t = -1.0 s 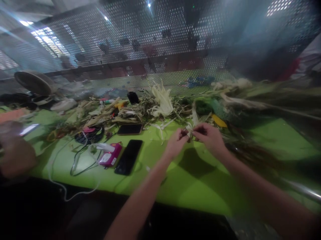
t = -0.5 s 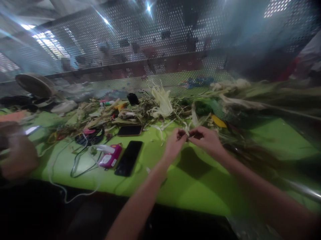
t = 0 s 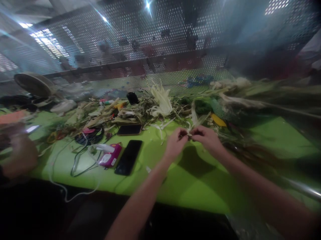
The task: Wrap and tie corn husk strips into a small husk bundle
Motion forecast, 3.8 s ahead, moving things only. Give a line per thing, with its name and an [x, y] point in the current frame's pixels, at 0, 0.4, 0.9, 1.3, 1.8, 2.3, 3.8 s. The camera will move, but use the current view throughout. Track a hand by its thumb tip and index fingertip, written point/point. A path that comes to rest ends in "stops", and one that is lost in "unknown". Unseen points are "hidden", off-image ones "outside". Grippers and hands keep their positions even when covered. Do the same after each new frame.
right hand: [193, 137]/[191, 136] [195, 137]/[196, 138] [194, 134]/[194, 132] [193, 135]/[191, 133] [192, 134]/[191, 133] [193, 135]/[189, 135] [199, 125]/[201, 126]

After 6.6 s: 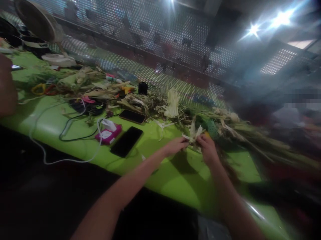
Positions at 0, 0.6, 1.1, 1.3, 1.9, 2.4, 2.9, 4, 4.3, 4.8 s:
small corn husk bundle: [193, 139] [192, 140] [191, 140] [190, 140] [188, 139] [188, 139] [188, 140] [186, 139] [185, 138] [187, 140]
left hand: [190, 144]/[192, 144] [190, 144]/[188, 144] [187, 138]/[186, 139] [187, 138]/[184, 140] [189, 141]/[189, 143] [187, 138]/[189, 140] [186, 142]/[187, 144] [185, 141]/[184, 142] [183, 136]/[181, 141] [184, 139]/[183, 143]
right hand: [196, 137]/[197, 140] [189, 142]/[190, 140] [188, 143]/[189, 141] [186, 144]/[187, 143] [186, 145]/[186, 140] [189, 143]/[190, 136] [191, 142]/[190, 141] [187, 142]/[189, 142] [188, 142]/[190, 143] [190, 140]/[190, 141]

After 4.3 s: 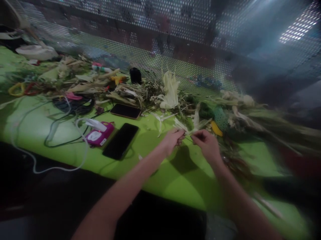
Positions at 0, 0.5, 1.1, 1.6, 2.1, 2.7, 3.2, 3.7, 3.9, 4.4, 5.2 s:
small corn husk bundle: [187, 132] [190, 134] [194, 137] [195, 141] [190, 133] [187, 132] [187, 131] [192, 133] [192, 134] [192, 133] [193, 135]
left hand: [185, 130]/[183, 135] [187, 133]/[185, 138] [193, 138]/[192, 141] [197, 147]/[196, 148] [185, 130]/[187, 132] [185, 129]/[190, 133] [190, 132]/[193, 130] [187, 131]/[186, 136] [190, 138]/[188, 136] [189, 137]/[189, 140] [192, 140]/[191, 141]
right hand: [191, 136]/[193, 137] [193, 134]/[194, 134] [199, 132]/[203, 125] [195, 136]/[197, 137] [203, 131]/[202, 129] [191, 135]/[193, 139] [191, 134]/[189, 138] [193, 135]/[195, 135] [192, 136]/[193, 136] [192, 134]/[192, 135] [194, 134]/[195, 131]

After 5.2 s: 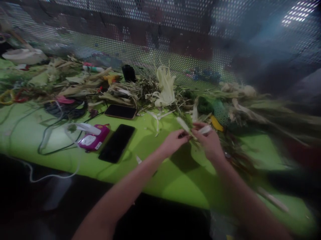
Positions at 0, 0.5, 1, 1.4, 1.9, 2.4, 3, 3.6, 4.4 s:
small corn husk bundle: [192, 133] [187, 130] [183, 130] [184, 129] [188, 133] [186, 130] [188, 132] [186, 129] [186, 129]
left hand: [190, 138]/[190, 139] [186, 132]/[185, 133] [183, 130]/[183, 130] [186, 131]/[184, 130] [188, 137]/[188, 133] [187, 133]/[185, 134] [187, 139]/[188, 141] [187, 133]/[186, 136] [186, 131]/[185, 135]
right hand: [192, 131]/[194, 128] [187, 135]/[189, 137] [185, 141]/[179, 138] [184, 142]/[179, 141] [192, 133]/[193, 134] [189, 134]/[193, 131] [191, 134]/[193, 133] [194, 133]/[196, 129] [188, 135]/[189, 135]

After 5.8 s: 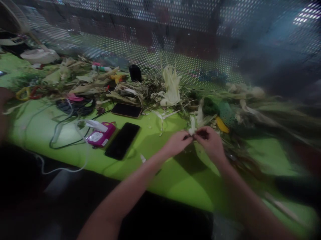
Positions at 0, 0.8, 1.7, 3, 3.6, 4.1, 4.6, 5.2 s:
small corn husk bundle: [193, 131] [190, 136] [189, 137] [192, 134] [191, 134] [193, 133] [192, 134] [194, 132]
left hand: [192, 138]/[190, 143] [190, 141]/[188, 144] [187, 144]/[186, 146] [189, 137]/[190, 136] [188, 137]/[189, 137] [189, 136]/[191, 139] [188, 132]/[188, 133] [190, 134]/[190, 133]
right hand: [194, 135]/[196, 133] [194, 138]/[193, 138] [193, 140]/[192, 142] [195, 136]/[196, 137] [194, 137]/[193, 137] [196, 137]/[195, 137] [195, 135]/[197, 133] [196, 137]/[196, 131]

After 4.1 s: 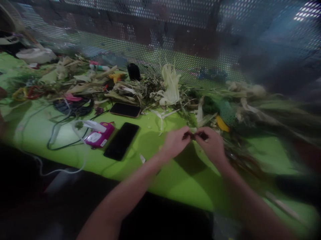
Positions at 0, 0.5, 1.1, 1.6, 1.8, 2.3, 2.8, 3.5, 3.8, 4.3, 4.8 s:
small corn husk bundle: [193, 133] [192, 134] [194, 131] [193, 131] [193, 131] [198, 136] [197, 134] [192, 128] [192, 129] [197, 134] [196, 139]
left hand: [189, 136]/[191, 138] [188, 131]/[188, 133] [190, 133]/[190, 132] [189, 135]/[192, 138] [189, 136]/[192, 140] [192, 139]/[195, 143] [191, 134]/[191, 138] [189, 130]/[188, 134] [189, 131]/[189, 135] [195, 137]/[196, 141] [192, 145]/[193, 150]
right hand: [196, 136]/[195, 136] [195, 134]/[197, 132] [196, 136]/[196, 130] [195, 137]/[194, 130] [195, 136]/[196, 127] [200, 131]/[204, 125] [201, 129]/[203, 132] [197, 134]/[199, 138] [198, 133]/[199, 135] [199, 131]/[199, 130] [194, 134]/[196, 135]

